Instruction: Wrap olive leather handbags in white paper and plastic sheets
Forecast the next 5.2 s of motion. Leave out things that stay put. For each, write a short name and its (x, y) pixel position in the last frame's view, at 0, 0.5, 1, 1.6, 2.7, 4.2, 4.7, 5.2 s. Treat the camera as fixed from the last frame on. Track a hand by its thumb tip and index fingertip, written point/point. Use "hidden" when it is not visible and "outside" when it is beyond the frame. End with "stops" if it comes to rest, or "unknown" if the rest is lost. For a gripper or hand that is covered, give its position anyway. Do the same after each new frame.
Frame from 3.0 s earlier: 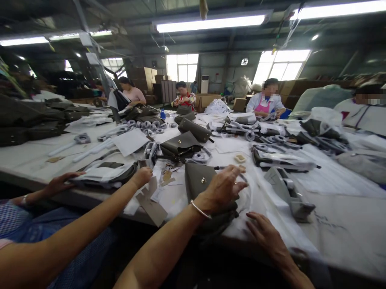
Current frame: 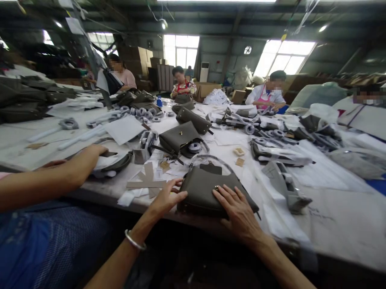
olive leather handbag with gold clasp: (212, 191) (213, 191) (211, 191) (212, 196) (206, 195) (201, 195) stops
white wrapping paper sheet: (226, 138) (226, 138) (226, 138) (226, 138) (226, 138) (222, 137) (224, 123) (226, 178)
left hand: (185, 193)/(182, 181) (202, 209)/(208, 191) (209, 204)/(214, 195) (207, 210)/(211, 203) (189, 199)/(199, 193) unknown
right hand: (224, 216)/(214, 191) (232, 216)/(222, 187) (239, 211)/(223, 197) (218, 197)/(214, 200) (210, 211)/(201, 185) (231, 141)/(228, 143) (236, 128)/(236, 130) (197, 185)/(199, 186)

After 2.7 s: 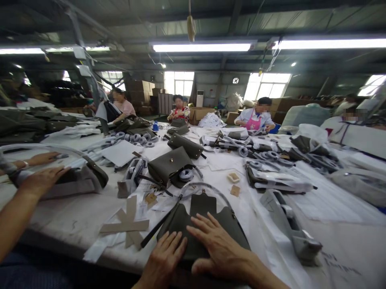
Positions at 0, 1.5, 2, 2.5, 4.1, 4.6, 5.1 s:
olive leather handbag with gold clasp: (202, 234) (197, 232) (197, 232) (197, 232) (197, 232) (197, 232) (205, 222)
white wrapping paper sheet: (220, 161) (215, 162) (209, 152) (217, 218) hidden (208, 214) (225, 214)
right hand: (196, 271)/(187, 228) (225, 166)/(222, 167) (222, 157)/(222, 160) (182, 230)/(184, 231) (254, 197)/(253, 196) (221, 247)/(213, 219) (229, 275)/(224, 253)

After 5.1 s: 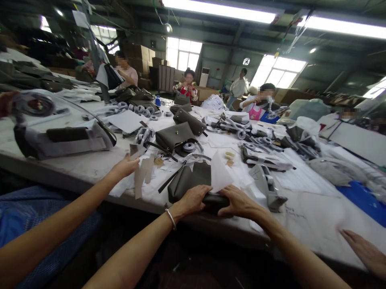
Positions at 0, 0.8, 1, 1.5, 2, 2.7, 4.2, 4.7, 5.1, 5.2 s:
white wrapping paper sheet: (222, 173) (211, 178) (215, 179) (216, 183) (217, 182) (213, 184) (208, 183) (206, 182) (204, 181) (207, 184)
left hand: (205, 203)/(213, 189) (203, 202)/(206, 197) (200, 203)/(206, 194) (201, 193)/(202, 192) (205, 193)/(203, 194) (203, 207)/(203, 203) (206, 206)/(201, 199) unknown
right hand: (219, 208)/(217, 197) (206, 198)/(208, 184) (204, 190)/(204, 188) (208, 187)/(206, 191) (207, 190)/(206, 191) (206, 197)/(201, 190) unknown

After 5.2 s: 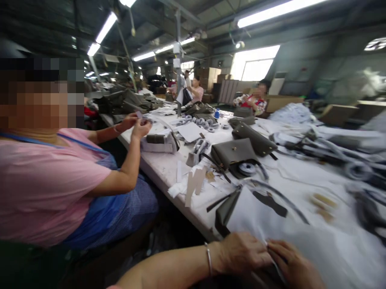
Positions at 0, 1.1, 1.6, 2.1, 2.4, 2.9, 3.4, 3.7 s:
olive leather handbag with gold clasp: (259, 229) (259, 229) (259, 229) (259, 229) (259, 229) (259, 229) (264, 236) (267, 240)
white wrapping paper sheet: (274, 233) (269, 236) (273, 242) (268, 241) (265, 240) (267, 243) (266, 242) (267, 246)
left hand: (267, 265)/(265, 260) (261, 241)/(262, 239) (264, 220)/(264, 221) (263, 211)/(256, 210) (264, 210)/(256, 211) (266, 213)/(256, 212) (262, 210)/(255, 210) (252, 206)/(253, 208)
right hand: (271, 251)/(264, 249) (271, 221)/(263, 221) (273, 219)/(268, 222) (272, 213)/(274, 224) (269, 213)/(269, 226) (270, 216)/(268, 221) (280, 210)/(292, 204) (293, 213)/(280, 222)

